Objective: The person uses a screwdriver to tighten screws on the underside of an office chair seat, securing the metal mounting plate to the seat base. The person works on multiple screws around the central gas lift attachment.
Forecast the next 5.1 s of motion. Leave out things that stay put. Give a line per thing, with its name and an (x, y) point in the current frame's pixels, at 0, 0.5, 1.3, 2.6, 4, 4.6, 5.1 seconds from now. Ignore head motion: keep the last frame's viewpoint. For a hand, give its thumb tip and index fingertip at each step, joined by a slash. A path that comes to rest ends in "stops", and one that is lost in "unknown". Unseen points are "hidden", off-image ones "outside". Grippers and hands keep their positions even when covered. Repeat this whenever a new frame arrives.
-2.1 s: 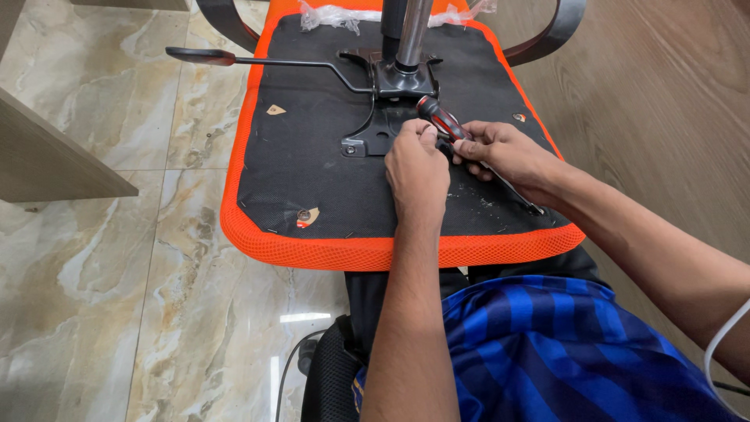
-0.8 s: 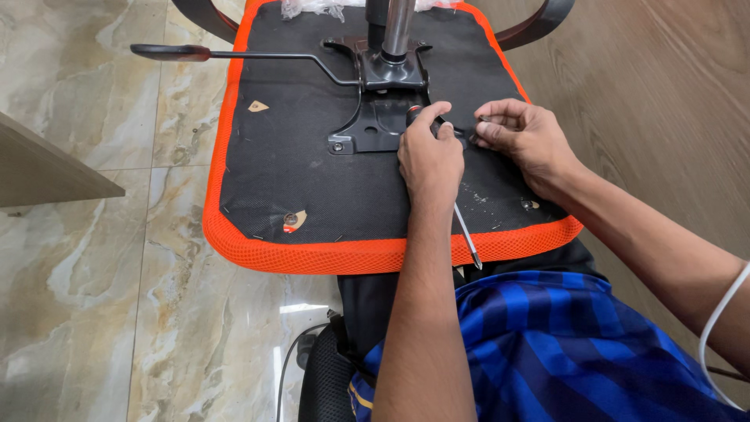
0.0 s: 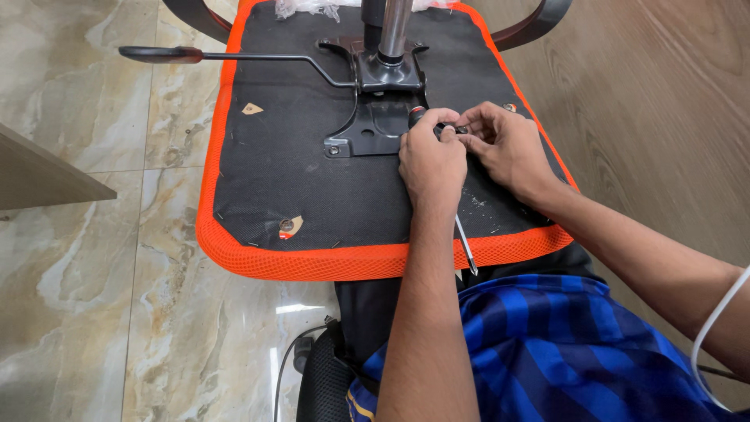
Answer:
red and black screwdriver: (456, 216) (456, 216) (458, 217) (454, 211) (534, 61) (518, 57) (510, 59)
left hand: (450, 130)/(451, 119) (448, 130)/(448, 117) (448, 129)/(449, 117) (442, 131)/(441, 114) (459, 130)/(456, 113) (458, 139)/(457, 127) (464, 135)/(456, 119)
right hand: (459, 137)/(462, 125) (458, 139)/(460, 127) (456, 138)/(456, 121) (452, 135)/(471, 137) (550, 32)/(536, 29) (536, 35)/(530, 23) (521, 40)/(523, 21)

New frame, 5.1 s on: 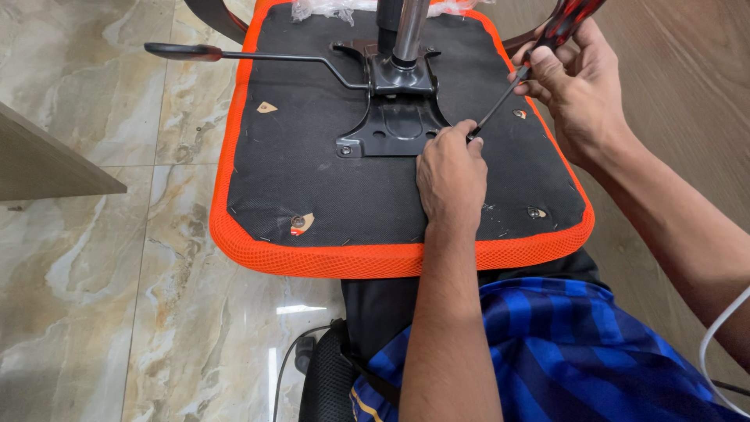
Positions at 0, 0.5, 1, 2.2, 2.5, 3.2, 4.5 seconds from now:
red and black screwdriver: (526, 67) (510, 64) (514, 66) (508, 68) (508, 68) (512, 62) (517, 54)
left hand: (478, 141)/(469, 125) (492, 113)/(495, 89) (489, 116)/(491, 96) (482, 125)/(488, 112) (487, 119)/(484, 110) (478, 130)/(481, 114) (469, 147)/(478, 123)
right hand: (538, 48)/(542, 30) (527, 54)/(518, 23) (503, 52)/(524, 17) (511, 66)/(512, 29) (496, 62)/(521, 34) (498, 59)/(518, 27) (511, 56)/(504, 35)

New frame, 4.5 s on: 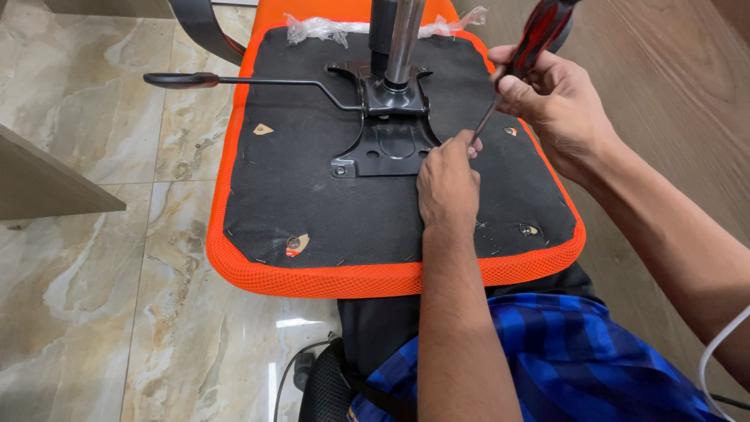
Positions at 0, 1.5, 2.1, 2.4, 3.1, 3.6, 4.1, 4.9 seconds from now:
red and black screwdriver: (507, 80) (499, 93) (506, 89) (502, 94) stops
left hand: (464, 165)/(472, 143) (477, 147)/(473, 137) (473, 161)/(473, 138) (480, 145)/(470, 137) (472, 156)/(472, 142) (470, 157)/(471, 139) (472, 155)/(472, 143) (468, 165)/(473, 141)
right hand: (501, 82)/(494, 61) (483, 93)/(497, 60) (506, 88)/(505, 63) (492, 94)/(506, 64) (491, 105)/(491, 76) (487, 90)/(498, 67) (485, 97)/(494, 75) (500, 94)/(497, 63)

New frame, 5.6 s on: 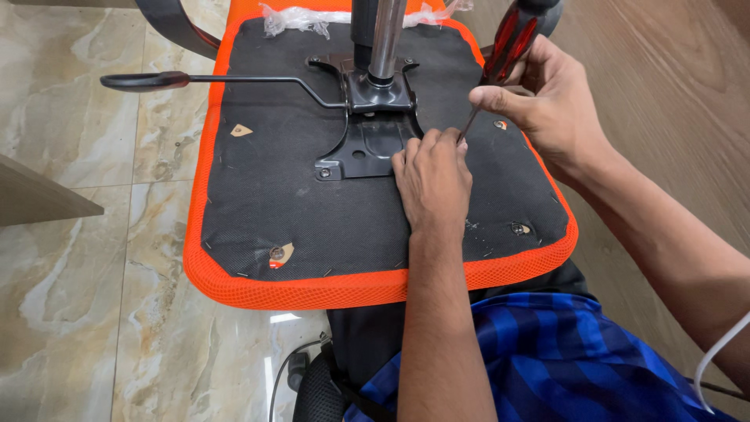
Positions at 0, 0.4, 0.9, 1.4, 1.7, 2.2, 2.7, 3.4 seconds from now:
left hand: (463, 145)/(456, 136) (459, 151)/(455, 137) (463, 145)/(457, 135) (462, 147)/(456, 133) (456, 161)/(456, 134) (454, 163)/(455, 136) stops
right hand: (477, 93)/(489, 62) (474, 96)/(481, 57) (476, 99)/(483, 67) (475, 98)/(481, 62) (492, 93)/(485, 62) (489, 91)/(483, 61) (482, 94)/(477, 63) (474, 97)/(481, 65)

